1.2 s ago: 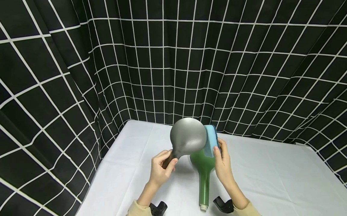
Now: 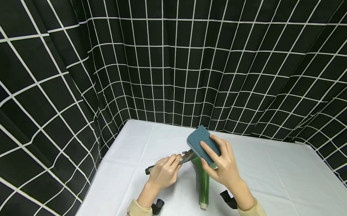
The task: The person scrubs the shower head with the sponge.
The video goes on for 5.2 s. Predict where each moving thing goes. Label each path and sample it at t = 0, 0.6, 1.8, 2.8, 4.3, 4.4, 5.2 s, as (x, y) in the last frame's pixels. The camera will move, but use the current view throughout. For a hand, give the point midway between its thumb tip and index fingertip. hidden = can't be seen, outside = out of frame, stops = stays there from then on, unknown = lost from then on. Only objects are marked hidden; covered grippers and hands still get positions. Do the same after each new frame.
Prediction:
gray shower head: (188, 157) (188, 156) (188, 150) (194, 147) (188, 148) (189, 149) (178, 140)
blue sponge: (203, 145) (202, 145) (204, 137) (192, 147) (204, 142) (209, 134) (171, 190)
left hand: (184, 159) (185, 159) (187, 159) (191, 162) (189, 159) (189, 160) (177, 153)
right hand: (209, 148) (203, 151) (206, 144) (195, 154) (205, 148) (207, 141) (177, 197)

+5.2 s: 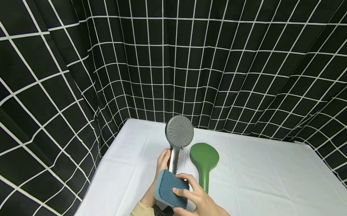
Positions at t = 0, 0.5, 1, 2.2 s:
gray shower head: (178, 139) (180, 139) (176, 138) (169, 137)
blue sponge: (171, 190) (181, 164) (180, 165) (175, 190)
right hand: (177, 196) (183, 173) (182, 175) (180, 193)

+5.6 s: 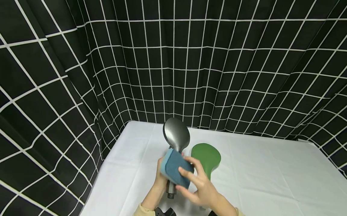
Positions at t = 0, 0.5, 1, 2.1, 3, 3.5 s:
gray shower head: (177, 142) (183, 141) (181, 141) (186, 144) (177, 150) (174, 154)
blue sponge: (177, 169) (190, 150) (176, 190) (182, 168) (228, 168) (229, 180)
left hand: (181, 156) (186, 159) (183, 157) (183, 158) (180, 160) (176, 164)
right hand: (181, 178) (190, 162) (182, 196) (186, 180) (231, 169) (232, 181)

